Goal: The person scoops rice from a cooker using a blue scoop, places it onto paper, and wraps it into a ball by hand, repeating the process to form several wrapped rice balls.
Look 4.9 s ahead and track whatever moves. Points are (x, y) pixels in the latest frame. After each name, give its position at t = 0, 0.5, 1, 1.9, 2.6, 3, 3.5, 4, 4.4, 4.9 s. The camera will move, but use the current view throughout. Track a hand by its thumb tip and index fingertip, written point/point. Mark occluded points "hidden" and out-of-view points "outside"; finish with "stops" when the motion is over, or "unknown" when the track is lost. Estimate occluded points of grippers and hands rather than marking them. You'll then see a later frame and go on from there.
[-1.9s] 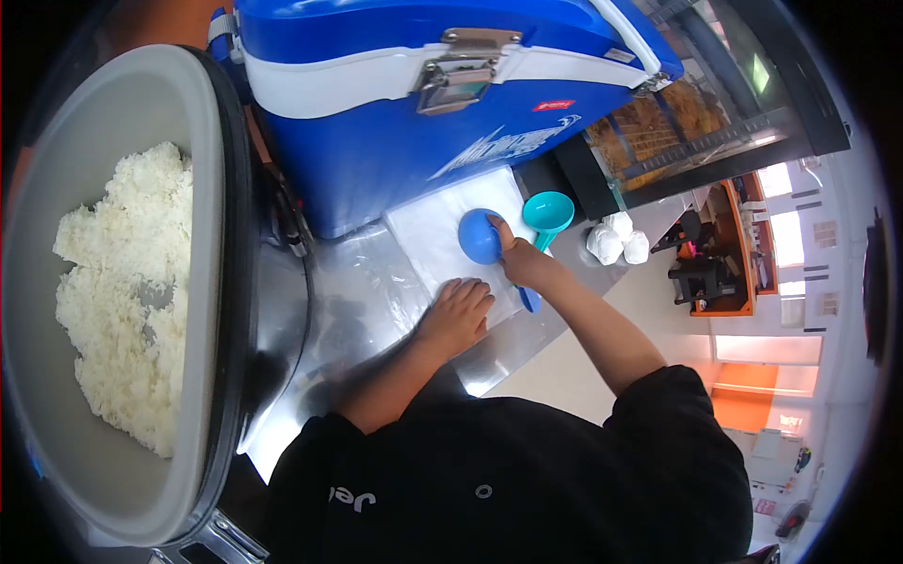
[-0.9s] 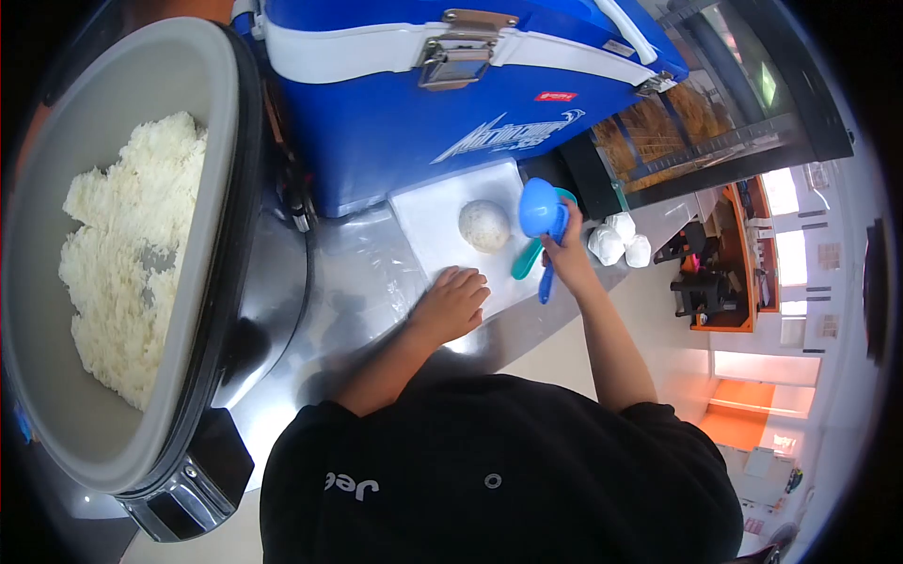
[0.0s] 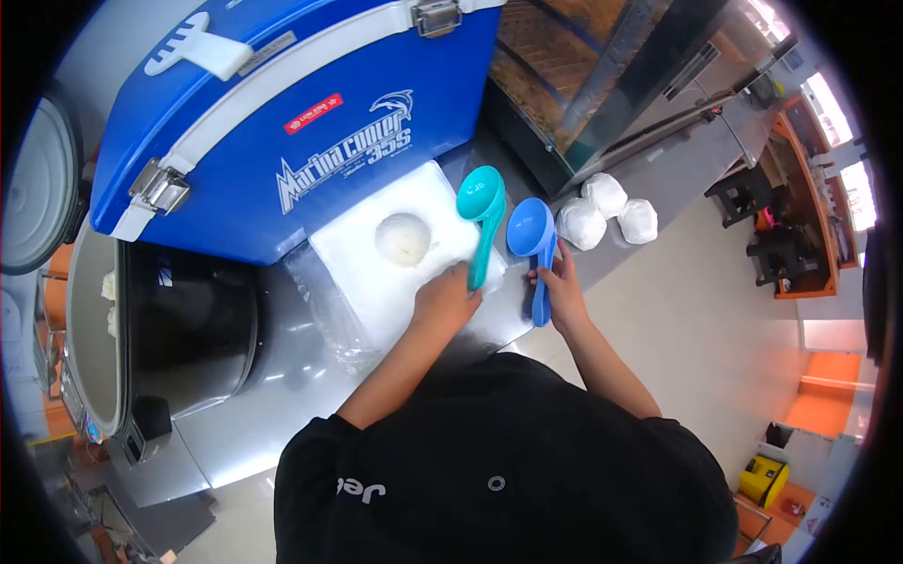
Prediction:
left hand: (475, 290)/(463, 268) (430, 315)/(416, 297) (410, 311)/(404, 308) (356, 344)/(358, 336) (351, 254)/(350, 243) (384, 230)/(385, 209) (387, 231)/(385, 218) (363, 243)/(370, 223) (341, 246)/(342, 223) (336, 255)/(325, 246)
right hand: (536, 265)/(554, 237) (535, 284)/(527, 259) (511, 273)/(500, 257) (483, 311)/(476, 303) (416, 320)/(395, 291) (418, 314)/(401, 280) (418, 316)/(399, 280) (428, 224)/(410, 201) (449, 223)/(441, 217) (447, 224)/(444, 219)

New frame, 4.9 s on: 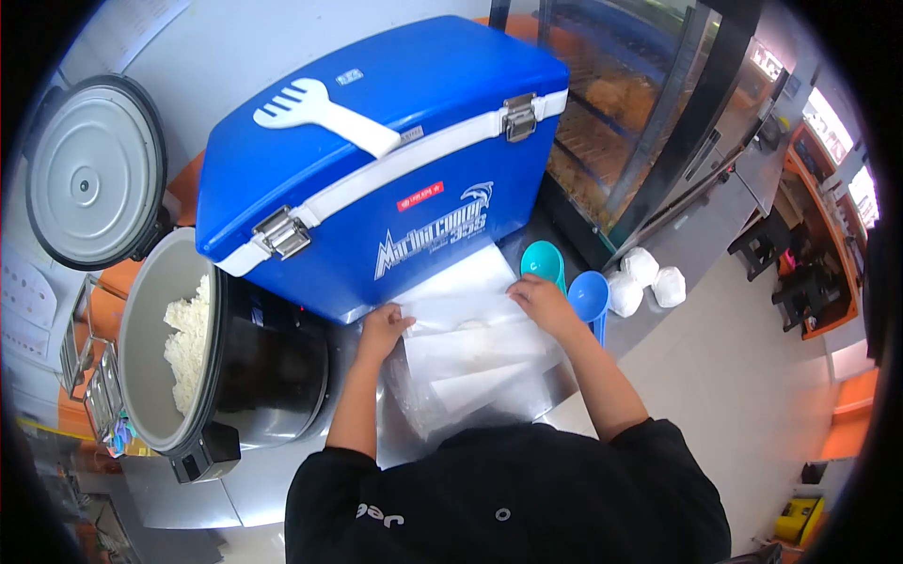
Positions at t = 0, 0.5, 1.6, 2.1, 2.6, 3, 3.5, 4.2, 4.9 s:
white rice ball: (473, 340) (473, 340) (473, 340) (473, 340) (473, 340) (482, 344) (482, 343) (485, 353) (498, 365)
white wrapping paper sheet: (470, 330) (472, 331) (482, 359) (478, 352) (481, 356) (477, 345) (478, 347) (477, 351) (480, 355)
left hand: (412, 320)/(401, 312) (414, 331)/(412, 326) (462, 349)/(471, 336) (442, 358)/(452, 342) (457, 374)/(455, 358) (448, 355)/(439, 331) (450, 360)/(449, 354) (449, 364)/(447, 357) (482, 382)/(456, 349)
right hand: (514, 297)/(511, 292) (516, 298)/(515, 295) (504, 335)/(496, 318) (509, 340)/(498, 326) (515, 364)/(511, 348) (506, 340)/(505, 319) (512, 350)/(506, 342) (510, 359)/(508, 349) (470, 380)/(477, 344)

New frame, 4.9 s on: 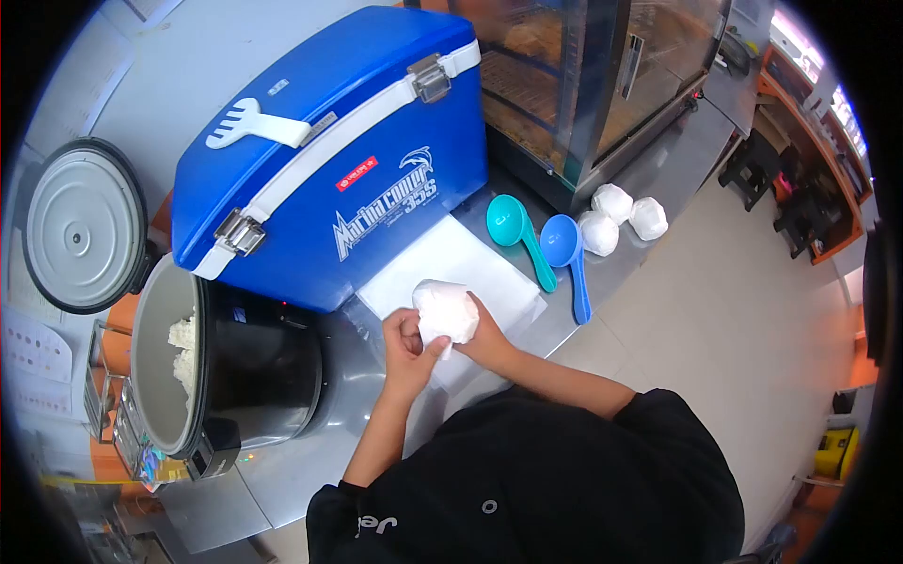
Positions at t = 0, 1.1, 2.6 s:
white rice ball: (446, 313) (510, 325) (640, 177)
white wrapping paper sheet: (446, 313) (499, 327) (636, 181)
left hand: (449, 338)/(417, 309) (504, 339)/(483, 300) (431, 332)/(411, 308)
right hand: (442, 340)/(444, 303) (505, 321)/(504, 303) (631, 165)/(639, 160)

